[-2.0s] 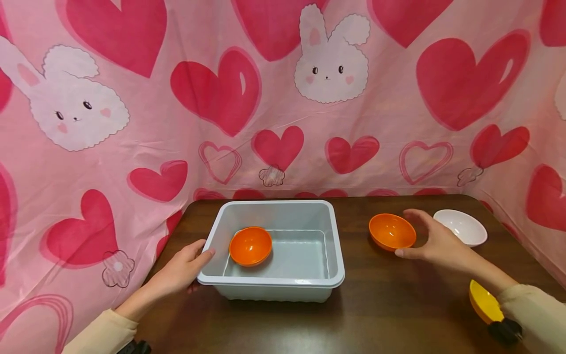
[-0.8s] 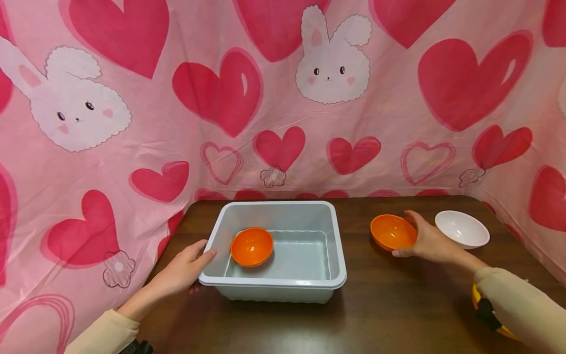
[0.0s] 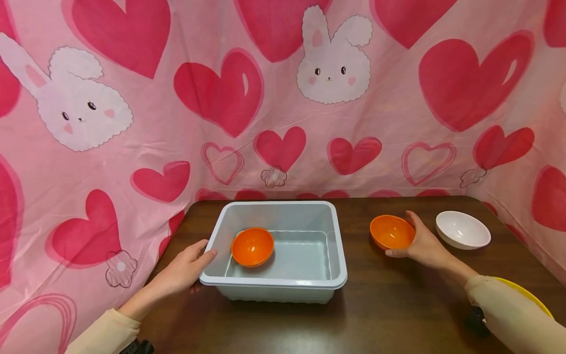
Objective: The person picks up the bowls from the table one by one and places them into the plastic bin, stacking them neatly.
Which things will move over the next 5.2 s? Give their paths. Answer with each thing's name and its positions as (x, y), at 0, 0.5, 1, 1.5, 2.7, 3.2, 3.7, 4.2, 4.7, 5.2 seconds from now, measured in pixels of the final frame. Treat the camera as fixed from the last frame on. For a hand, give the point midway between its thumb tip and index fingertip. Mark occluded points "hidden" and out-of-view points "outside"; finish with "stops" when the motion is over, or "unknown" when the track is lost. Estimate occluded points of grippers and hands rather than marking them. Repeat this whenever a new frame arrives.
orange bowl: (392, 233) (391, 234) (390, 234) (390, 235) (387, 226) (383, 220) (381, 214) (373, 206) (360, 200) (345, 195)

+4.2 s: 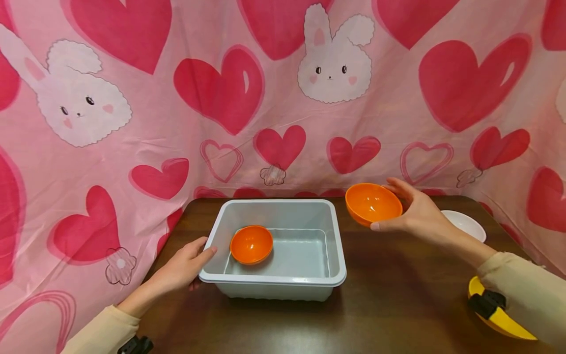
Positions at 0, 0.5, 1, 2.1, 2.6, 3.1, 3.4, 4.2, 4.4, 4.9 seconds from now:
orange bowl: (373, 205) (360, 199) (345, 194) (303, 194) (280, 200) (274, 203) (269, 207) (259, 209) (255, 208) (248, 211)
right hand: (382, 201) (368, 193) (352, 188) (308, 188) (284, 194) (277, 198) (272, 202) (261, 203) (259, 203) (251, 207)

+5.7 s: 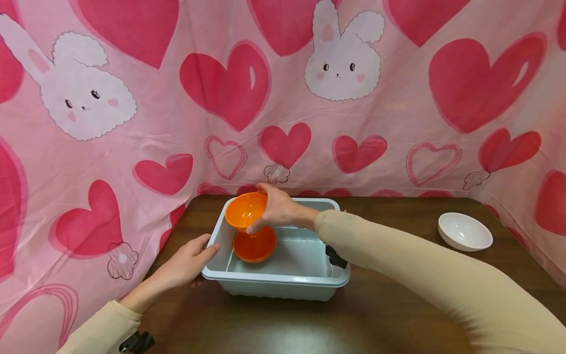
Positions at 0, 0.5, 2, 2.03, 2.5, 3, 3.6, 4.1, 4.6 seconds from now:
orange bowl: (248, 211) (245, 218) (246, 227) (245, 227) (247, 234) (248, 237) (249, 239) stops
right hand: (250, 209) (247, 215) (248, 226) (248, 227) (249, 234) (251, 238) (252, 240) (252, 244) (252, 245)

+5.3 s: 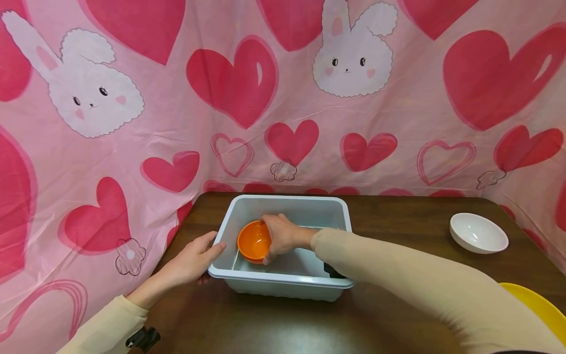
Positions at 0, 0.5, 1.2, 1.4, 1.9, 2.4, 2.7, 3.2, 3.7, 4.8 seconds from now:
right hand: (260, 244) (257, 245) (259, 244) (260, 242) (261, 242) (268, 244) (274, 240) (280, 225) (300, 220) (350, 215)

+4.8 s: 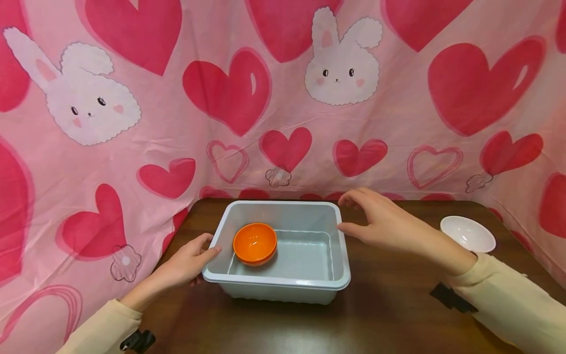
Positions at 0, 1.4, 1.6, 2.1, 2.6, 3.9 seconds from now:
right hand: (340, 219) (380, 229) (387, 231) (412, 237) (429, 245) (485, 265)

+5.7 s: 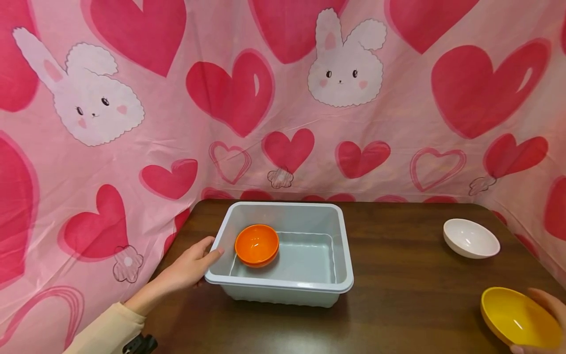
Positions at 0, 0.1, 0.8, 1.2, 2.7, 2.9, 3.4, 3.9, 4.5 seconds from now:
yellow bowl: hidden (522, 321) (515, 316) (506, 308) (468, 272) (462, 268) (458, 266) (454, 261) (445, 251)

